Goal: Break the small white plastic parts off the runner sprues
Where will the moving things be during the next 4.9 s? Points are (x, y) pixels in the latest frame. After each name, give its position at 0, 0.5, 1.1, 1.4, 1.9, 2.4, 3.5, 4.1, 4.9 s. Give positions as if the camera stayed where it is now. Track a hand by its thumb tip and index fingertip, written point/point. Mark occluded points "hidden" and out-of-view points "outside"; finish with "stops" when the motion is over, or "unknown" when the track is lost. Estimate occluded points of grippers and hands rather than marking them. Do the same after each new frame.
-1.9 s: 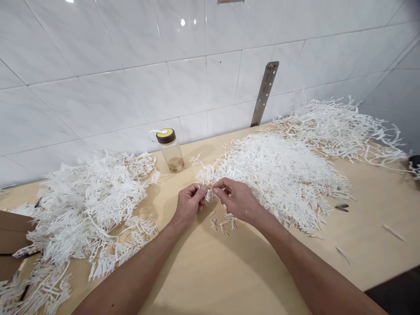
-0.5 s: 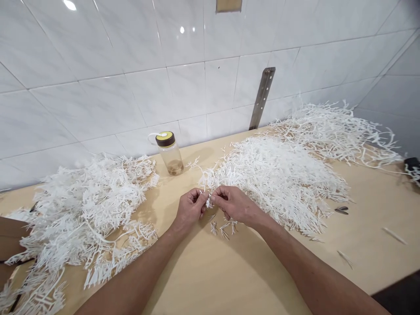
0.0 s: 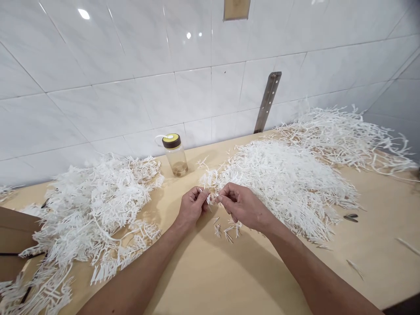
left hand: (210, 188)/(207, 198) (213, 192)/(210, 197) (217, 194)/(212, 202) (216, 195)/(210, 201) (214, 195)/(210, 200) (214, 194)/(208, 200) (213, 192)/(208, 198) (214, 194)/(209, 199) (209, 189)/(205, 193)
right hand: (221, 198)/(223, 203) (219, 198)/(218, 200) (215, 200)/(219, 205) (220, 202)/(219, 204) (216, 201)/(216, 204) (216, 204)/(219, 208) (217, 202)/(217, 207) (217, 203)/(219, 208) (216, 215)/(218, 219)

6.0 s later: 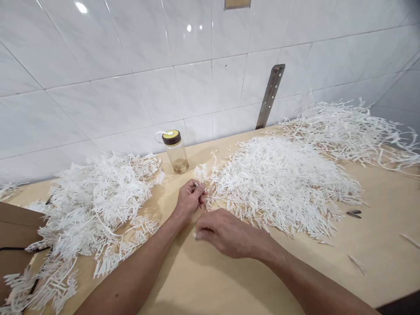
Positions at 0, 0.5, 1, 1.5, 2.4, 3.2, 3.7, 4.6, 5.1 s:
left hand: (208, 184)/(202, 189) (210, 186)/(207, 183) (214, 191)/(215, 195) (213, 193)/(215, 192) (212, 187)/(212, 199) (212, 185)/(209, 199) (211, 188)/(206, 197) (212, 188)/(204, 201) (215, 192)/(208, 204)
right hand: (201, 229)/(207, 238) (215, 203)/(213, 209) (221, 183)/(220, 190) (219, 183)/(223, 193) (216, 191)/(218, 192) (217, 195)/(220, 200) (216, 187)/(215, 193) (214, 192)/(215, 195) (219, 189)/(219, 194)

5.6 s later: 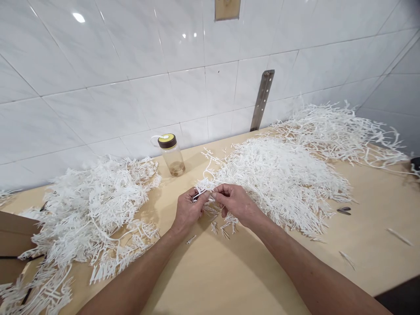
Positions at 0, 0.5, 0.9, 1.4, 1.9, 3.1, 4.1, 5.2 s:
right hand: (212, 194)/(213, 199) (214, 196)/(214, 200) (214, 196)/(213, 201) (207, 200)/(208, 208) (210, 196)/(214, 206) (209, 198)/(218, 205) (210, 194)/(216, 200) (208, 195)/(213, 200)

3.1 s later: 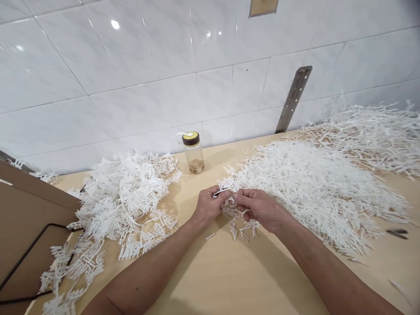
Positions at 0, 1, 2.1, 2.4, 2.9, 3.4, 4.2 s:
left hand: (234, 191)/(228, 200) (232, 189)/(224, 196) (233, 188)/(225, 197) (232, 189)/(221, 198) (229, 188)/(218, 197) (227, 183)/(217, 194) (226, 183)/(219, 194)
right hand: (230, 196)/(239, 205) (231, 193)/(237, 200) (230, 193)/(233, 199) (233, 193)/(234, 197) (233, 193)/(232, 198) (236, 191)/(234, 195) (234, 195)/(233, 199)

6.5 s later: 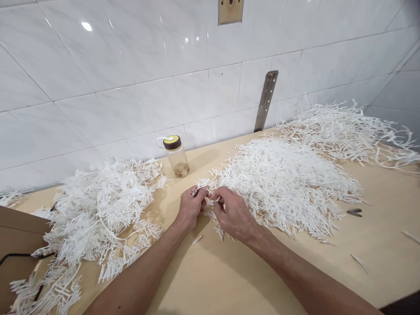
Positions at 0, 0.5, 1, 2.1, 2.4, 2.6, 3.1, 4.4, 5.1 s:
right hand: (218, 204)/(212, 202) (215, 195)/(215, 195) (217, 197)/(216, 203) (217, 193)/(214, 192) (217, 191)/(215, 193) (216, 188)/(216, 197) (214, 193)/(219, 201) (211, 196)/(213, 199) (215, 195)/(214, 199)

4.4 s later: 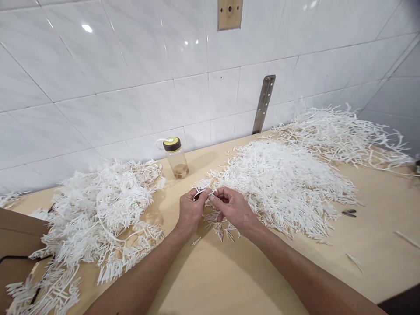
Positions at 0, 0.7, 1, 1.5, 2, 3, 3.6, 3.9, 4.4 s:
left hand: (211, 189)/(204, 200) (211, 189)/(203, 201) (211, 189)/(202, 202) (208, 186)/(202, 198) (213, 189)/(207, 202) (208, 185)/(207, 193) (210, 187)/(209, 196) (209, 186)/(208, 194) (206, 186)/(213, 192)
right hand: (211, 197)/(213, 200) (214, 196)/(214, 200) (214, 199)/(214, 205) (210, 206)/(210, 204) (213, 192)/(218, 202) (216, 200)/(216, 195) (218, 194)/(218, 198) (219, 193)/(219, 196) (224, 188)/(222, 190)

